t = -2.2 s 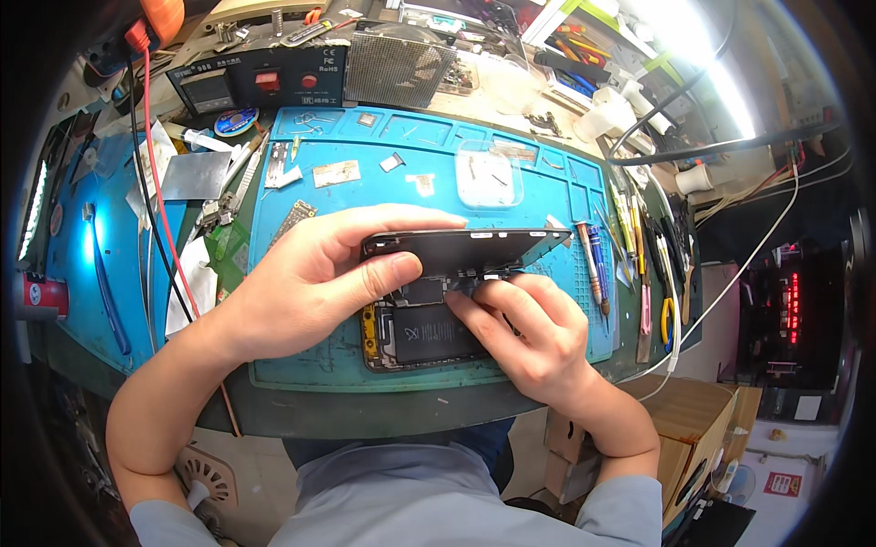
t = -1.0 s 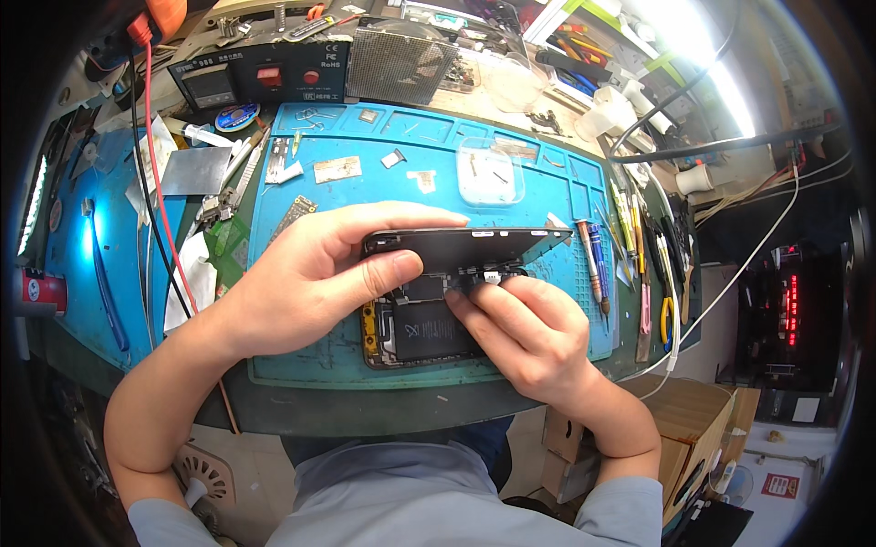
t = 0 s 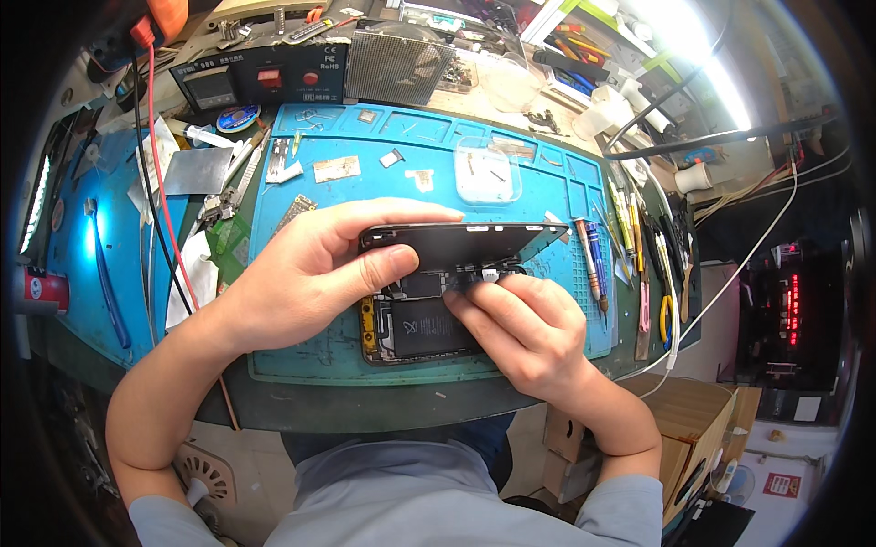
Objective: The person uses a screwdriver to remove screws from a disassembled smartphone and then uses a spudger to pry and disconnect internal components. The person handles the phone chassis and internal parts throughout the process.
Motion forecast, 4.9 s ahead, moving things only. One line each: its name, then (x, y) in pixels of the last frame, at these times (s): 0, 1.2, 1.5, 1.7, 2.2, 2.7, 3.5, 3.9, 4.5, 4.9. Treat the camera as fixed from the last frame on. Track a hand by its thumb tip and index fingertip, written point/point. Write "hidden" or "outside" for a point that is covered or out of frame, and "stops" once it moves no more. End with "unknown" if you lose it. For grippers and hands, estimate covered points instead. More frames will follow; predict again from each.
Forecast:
black smartphone screen panel: hidden (465, 241) (465, 241) (459, 244) (444, 235) (439, 246) (447, 276) stops
right hand: (489, 336)/(462, 294) (387, 301)/(402, 288) (390, 299)/(397, 287) (395, 301)/(407, 296) (403, 311)/(418, 312) (440, 323)/(445, 312) (431, 333)/(417, 295) (427, 345)/(412, 300) stops

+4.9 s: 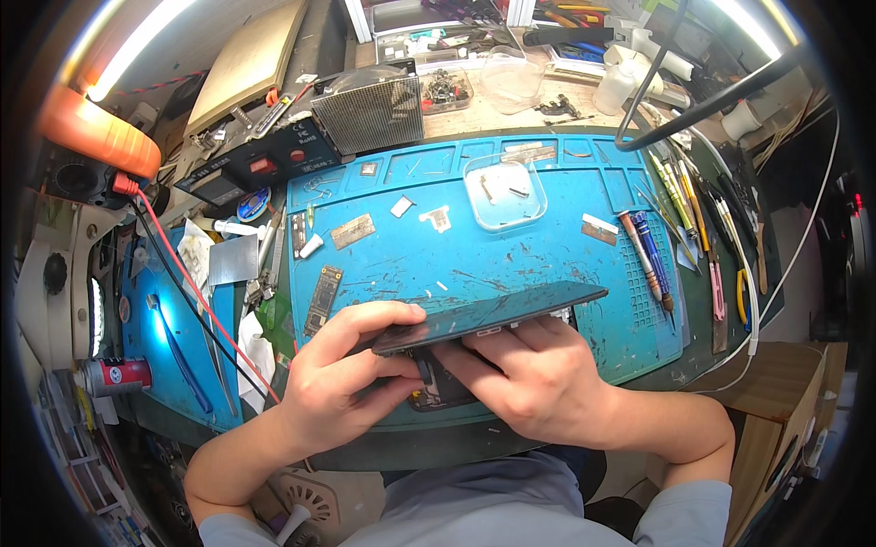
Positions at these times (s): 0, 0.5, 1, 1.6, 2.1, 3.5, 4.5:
black smartphone screen panel: (490, 313) (490, 314) (490, 317) (487, 310) (477, 287) (486, 273) (500, 317)
yellow-handled blade pry tool: (673, 193) (673, 193) (673, 193) (673, 193) (673, 193) (662, 334) (454, 198)
left hand: (414, 382)/(410, 366) (412, 382)/(410, 366) (410, 380)/(415, 348) (408, 375)/(403, 359) (400, 364)/(381, 349) (396, 312)/(411, 262) (406, 349)/(421, 332)
right hand: (475, 380)/(453, 341) (475, 381)/(452, 342) (474, 382)/(452, 340) (475, 381)/(453, 344) (465, 372)/(440, 339) (643, 346)/(653, 327) (462, 225)/(463, 199)

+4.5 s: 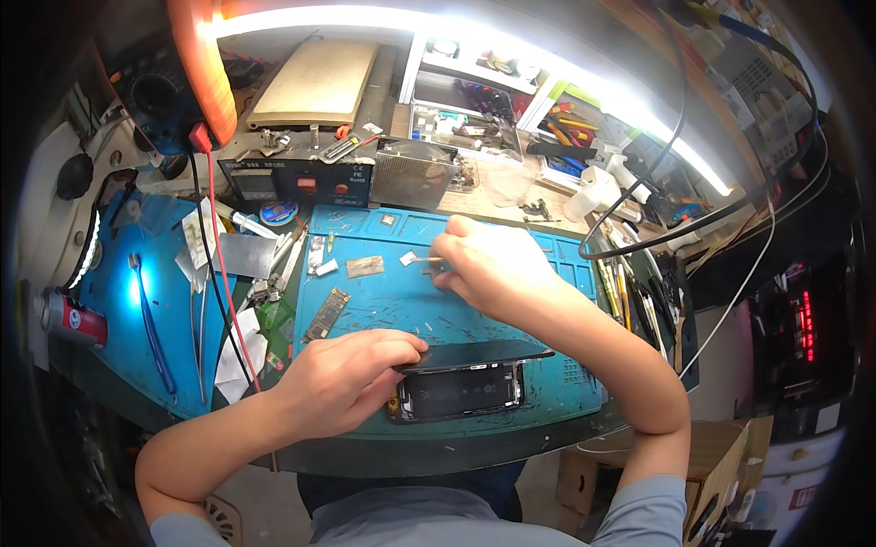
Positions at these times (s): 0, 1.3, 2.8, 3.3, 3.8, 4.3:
black smartphone screen panel: (472, 356) (464, 334) (465, 338) (467, 339) (469, 336) (479, 346)
yellow-handled blade pry tool: (441, 260) (449, 401) (447, 406) (442, 401) (465, 409) (614, 296)
left hand: (387, 371)/(413, 356) (399, 348)/(412, 325) (405, 354)/(416, 332) (401, 356)/(416, 333) (391, 350)/(409, 329) (390, 355)/(431, 338)
right hand: (445, 283)/(450, 263) (457, 385)/(441, 360) (453, 386)/(435, 362) (451, 388)/(432, 363) (478, 395)/(462, 374) (606, 320)/(614, 307)

